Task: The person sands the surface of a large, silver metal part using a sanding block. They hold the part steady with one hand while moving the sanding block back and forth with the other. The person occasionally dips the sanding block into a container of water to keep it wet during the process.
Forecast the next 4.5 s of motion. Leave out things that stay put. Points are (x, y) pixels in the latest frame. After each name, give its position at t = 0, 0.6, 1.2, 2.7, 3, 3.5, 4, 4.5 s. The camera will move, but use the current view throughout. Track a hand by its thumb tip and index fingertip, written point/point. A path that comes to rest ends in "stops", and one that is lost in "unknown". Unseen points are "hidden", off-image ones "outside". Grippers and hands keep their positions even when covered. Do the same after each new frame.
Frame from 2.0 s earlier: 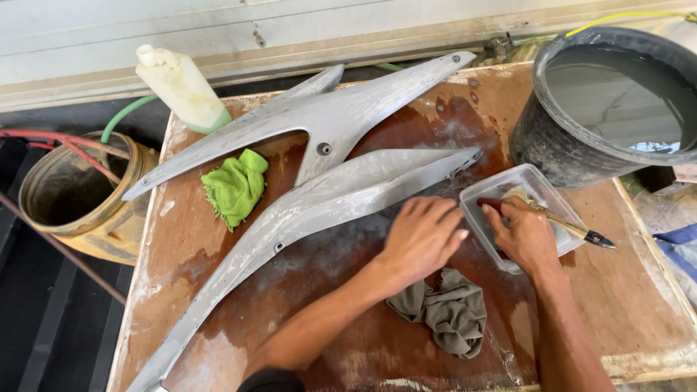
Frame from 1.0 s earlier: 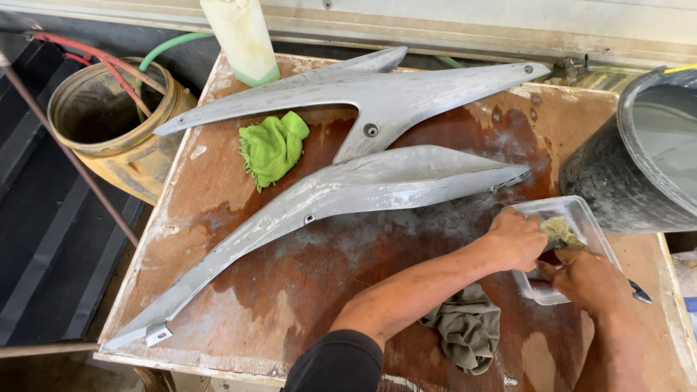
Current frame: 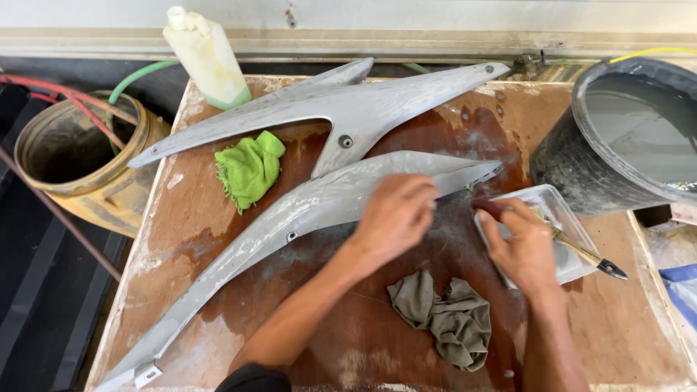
dark red sanding block: (489, 208) (407, 206) (423, 200) (399, 209) (406, 209) (433, 194) (422, 202) (425, 202)
long curved silver panel: (320, 200) (325, 213) (330, 215) (329, 217) (327, 214) (312, 204) (304, 203) (304, 204)
left hand: (426, 207)/(432, 200) (360, 191)/(340, 160) (358, 195)/(339, 163) (343, 188)/(340, 163) (356, 191)/(344, 163) (365, 193)/(344, 161) (371, 197)/(347, 164) (371, 200)/(345, 164)
right hand: (475, 214)/(483, 223) (395, 210)/(395, 199) (411, 202)/(412, 189) (392, 212)/(392, 207) (398, 213)/(396, 203) (425, 199)/(424, 190) (414, 205)/(414, 199) (418, 205)/(417, 198)

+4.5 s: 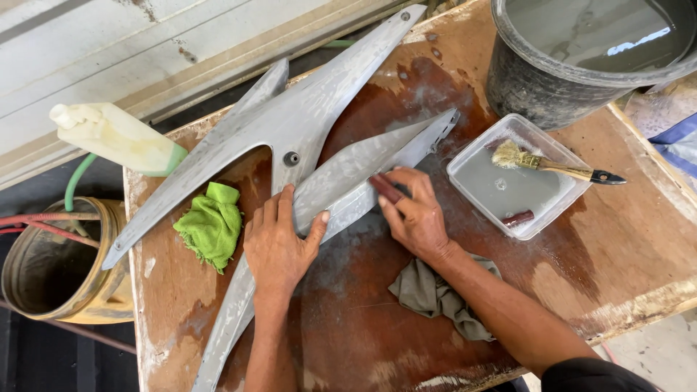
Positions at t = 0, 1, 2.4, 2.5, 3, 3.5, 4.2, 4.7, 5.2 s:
dark red sanding block: (387, 189) (393, 181) (384, 195) (373, 205) (391, 186) (389, 187) (385, 191) (383, 192) (396, 176)
right hand: (380, 196)/(377, 188) (387, 189)/(382, 180) (379, 204)/(378, 202) (369, 214)/(364, 204) (386, 193)/(384, 187) (383, 197)/(383, 195) (382, 202)/(385, 201) (381, 203)/(385, 206) (392, 191)/(396, 197)

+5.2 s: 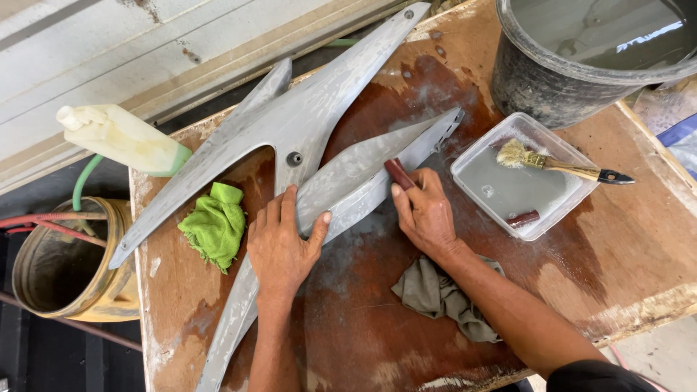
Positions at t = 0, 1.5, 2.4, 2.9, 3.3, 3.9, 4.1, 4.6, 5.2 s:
dark red sanding block: (400, 175) (389, 190) (392, 189) (373, 210) (374, 207) (373, 209) (390, 191) (385, 196) (396, 184)
right hand: (396, 190)/(400, 196) (386, 204)/(392, 209) (390, 202)/(393, 205) (371, 223)/(373, 219) (373, 221)/(379, 219) (372, 222)/(375, 218) (387, 204)/(391, 208) (383, 208)/(386, 215) (394, 197)/(395, 204)

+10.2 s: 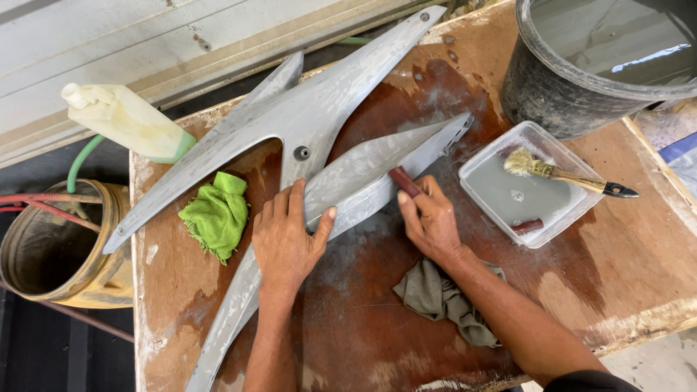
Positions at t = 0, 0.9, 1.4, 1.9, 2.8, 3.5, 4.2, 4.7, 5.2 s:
dark red sanding block: (405, 183) (399, 190) (410, 178) (410, 178) (386, 200) (388, 201) (378, 211) (393, 197) (411, 179)
right hand: (401, 193)/(406, 208) (397, 201)/(400, 214) (407, 188)/(410, 205) (405, 190)/(408, 209) (387, 210)/(390, 219) (388, 214)/(388, 219) (374, 223)/(380, 225) (390, 209)/(395, 218) (407, 191)/(410, 205)

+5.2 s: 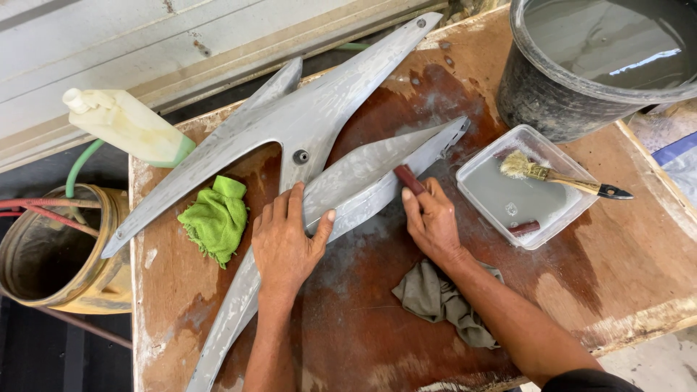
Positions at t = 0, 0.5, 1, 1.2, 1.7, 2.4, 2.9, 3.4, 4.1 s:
dark red sanding block: (409, 181) (407, 183) (394, 194) (409, 181) (393, 196) (401, 188) (411, 177) (412, 174) (407, 178)
long curved silver panel: (296, 221) (297, 220) (297, 219) (297, 220) (297, 220) (297, 219) (298, 218) (318, 205) (317, 204)
left hand: (334, 212)/(300, 186) (334, 212)/(300, 185) (335, 211)/(301, 184) (335, 211)/(300, 184) (334, 211)/(300, 184) (335, 211)/(300, 185) (336, 211)/(302, 185) (370, 187)/(346, 161) (369, 222)/(344, 173)
right hand: (406, 193)/(408, 207) (404, 196)/(410, 214) (391, 207)/(396, 222) (406, 193)/(411, 210) (390, 209)/(396, 221) (398, 202)/(403, 218) (406, 187)/(410, 210) (410, 187)/(409, 203) (403, 190)/(406, 206)

